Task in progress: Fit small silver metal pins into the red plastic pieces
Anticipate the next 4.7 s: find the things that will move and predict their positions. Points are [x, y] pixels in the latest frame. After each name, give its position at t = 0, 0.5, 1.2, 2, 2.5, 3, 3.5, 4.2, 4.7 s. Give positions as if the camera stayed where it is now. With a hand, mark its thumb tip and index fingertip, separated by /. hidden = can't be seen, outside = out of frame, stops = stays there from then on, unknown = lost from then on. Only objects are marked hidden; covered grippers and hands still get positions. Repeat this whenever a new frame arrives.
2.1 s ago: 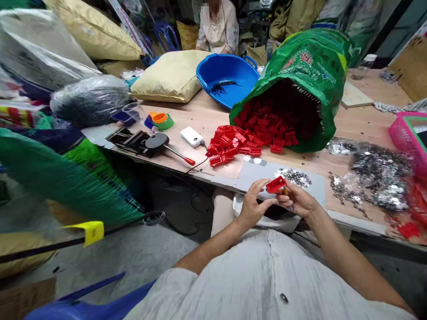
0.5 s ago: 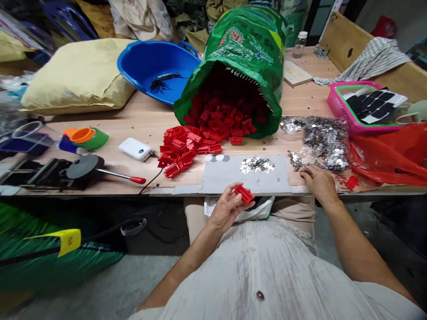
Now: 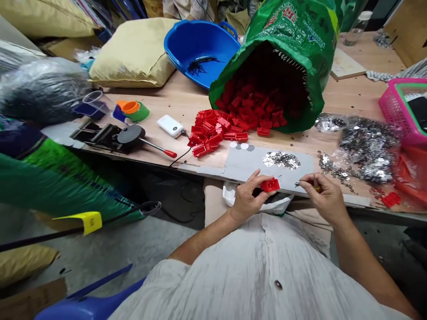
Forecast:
red plastic piece: [270, 185] [268, 187] [271, 194] [262, 182] [256, 177] stops
small yellow-handled screwdriver: [314, 183] [285, 188] [290, 187] [308, 162] [280, 179] [270, 183] stops
left hand: [274, 193]/[271, 179] [272, 193]/[271, 182] [271, 197]/[277, 191] [264, 188]/[259, 178] [259, 183]/[261, 173] stops
right hand: [302, 182]/[302, 184] [278, 187]/[272, 186] [276, 187]/[279, 188] [304, 163]/[301, 163] [278, 181]/[271, 175] [266, 183]/[261, 182] stops

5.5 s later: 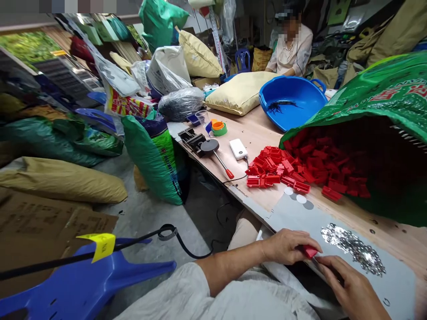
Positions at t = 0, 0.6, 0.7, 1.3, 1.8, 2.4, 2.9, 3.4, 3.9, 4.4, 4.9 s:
red plastic piece: [310, 252] [311, 251] [311, 252] [314, 256] [318, 263] [310, 262] [320, 261] [319, 261] [327, 265] [333, 268] [332, 271]
small yellow-handled screwdriver: [332, 269] [329, 269] [326, 269] [344, 272] [342, 277] [417, 292] [403, 270] [419, 284] [369, 300] [362, 307] [369, 305]
left hand: [312, 264]/[323, 255] [309, 260]/[323, 253] [310, 263]/[323, 255] [313, 250]/[315, 256] [316, 257]/[311, 258] [315, 268]/[306, 246] [322, 270]/[319, 241] [318, 262]/[320, 241] [337, 280]/[329, 248] [342, 285]/[338, 251] [338, 287]/[339, 253]
right hand: [321, 267]/[315, 263] [318, 265]/[314, 262] [320, 267]/[313, 260] [323, 273]/[329, 245] [319, 274]/[319, 259] [400, 283]/[394, 277] [389, 266]/[389, 269] [395, 273]/[396, 267] [353, 292]/[345, 283] [350, 297]/[335, 287] [346, 298]/[345, 281]

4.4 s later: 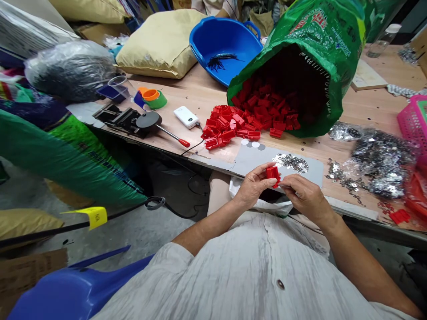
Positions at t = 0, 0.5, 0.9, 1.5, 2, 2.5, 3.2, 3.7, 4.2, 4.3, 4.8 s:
small yellow-handled screwdriver: [291, 188] [295, 186] [291, 184] [283, 181] [281, 180] [277, 181] [286, 187] [292, 181] [280, 184] stops
left hand: [277, 181]/[276, 164] [276, 183]/[277, 166] [279, 188]/[278, 169] [270, 181]/[272, 170] [269, 180]/[273, 171] [270, 181]/[272, 173] [268, 174]/[268, 179] [267, 173]/[266, 177] [269, 177]/[263, 181] stops
right hand: [285, 188]/[276, 186] [283, 190]/[283, 182] [279, 186]/[284, 185] [279, 183]/[275, 179] [278, 181]/[273, 179] [276, 180]/[272, 181] [278, 190]/[271, 177] [289, 182]/[283, 179] [279, 183]/[277, 192] [278, 184]/[278, 194] [276, 186]/[277, 196]

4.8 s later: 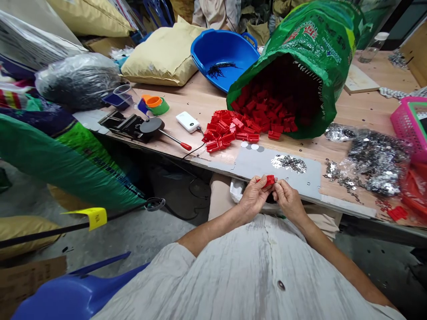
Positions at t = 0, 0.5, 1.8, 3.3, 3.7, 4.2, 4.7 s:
red plastic piece: [270, 181] [264, 196] hidden hidden hidden hidden hidden
red plastic piece: [254, 138] [254, 138] [255, 141] [277, 181] stops
small yellow-handled screwdriver: [277, 185] [305, 180] [311, 171] [296, 174] [295, 176] [298, 183] [365, 192]
left hand: [268, 177]/[261, 183] [271, 195]/[263, 196] [254, 145]/[256, 143] [274, 179]/[277, 171] [275, 179]/[279, 176] [275, 180]/[279, 176] [272, 175]/[276, 175]
right hand: [275, 185]/[276, 195] [299, 181]/[298, 183] [307, 173]/[307, 173] [283, 175]/[284, 175] [281, 178]/[282, 178] [288, 184]/[286, 183] [356, 191]/[352, 189]

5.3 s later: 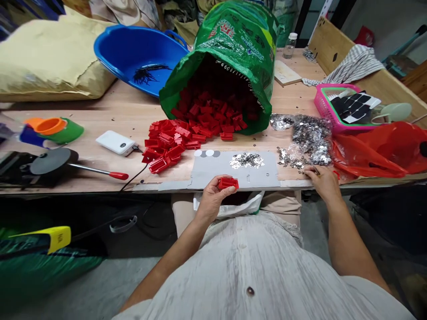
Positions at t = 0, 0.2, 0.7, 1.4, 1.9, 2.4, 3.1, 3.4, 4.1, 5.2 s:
red plastic piece: [228, 184] [230, 183] [231, 188] [232, 187] [226, 170] [230, 181] [231, 184] [233, 186] [236, 192] [223, 189]
small yellow-handled screwdriver: [314, 171] [308, 170] [250, 183] [261, 179] [265, 179] [249, 179] [247, 183] [249, 186] [255, 181] [249, 179]
left hand: [235, 187]/[231, 178] [238, 188]/[233, 178] [242, 194]/[235, 181] [239, 192]/[235, 180] [226, 173]/[233, 162] [239, 185]/[233, 176] [240, 186]/[235, 178] [240, 189]/[236, 181] [245, 195]/[239, 186] [230, 195]/[224, 186]
right hand: [308, 171]/[306, 171] [295, 170]/[295, 171] [244, 184]/[242, 184] [253, 179]/[252, 179] [256, 180]/[257, 180] [241, 179]/[242, 180] [242, 184]/[239, 183] [242, 186]/[237, 185] [241, 188]/[249, 185] [238, 186]/[240, 183]

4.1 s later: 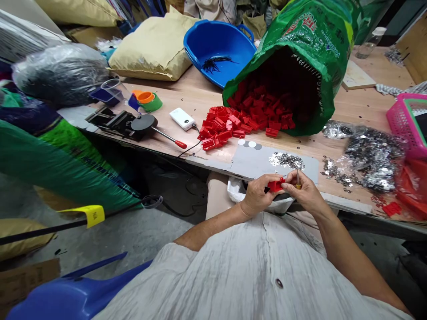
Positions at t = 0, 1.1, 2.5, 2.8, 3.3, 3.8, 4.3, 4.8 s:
red plastic piece: [276, 185] [262, 179] [267, 180] [265, 177] [265, 178] [268, 180] stops
small yellow-handled screwdriver: [298, 180] [289, 178] [285, 177] [287, 175] [282, 186] [284, 186] stops
left hand: [285, 191]/[282, 180] [270, 186]/[263, 176] [269, 182]/[271, 168] [266, 178]/[268, 166] [267, 177]/[269, 166] [265, 175]/[270, 167] stops
right hand: [281, 183]/[288, 183] [276, 181]/[277, 179] [270, 183]/[277, 180] [275, 177]/[279, 179] [274, 187]/[269, 185] [275, 187]/[272, 186] [275, 188]/[273, 188] [278, 187]/[276, 189]

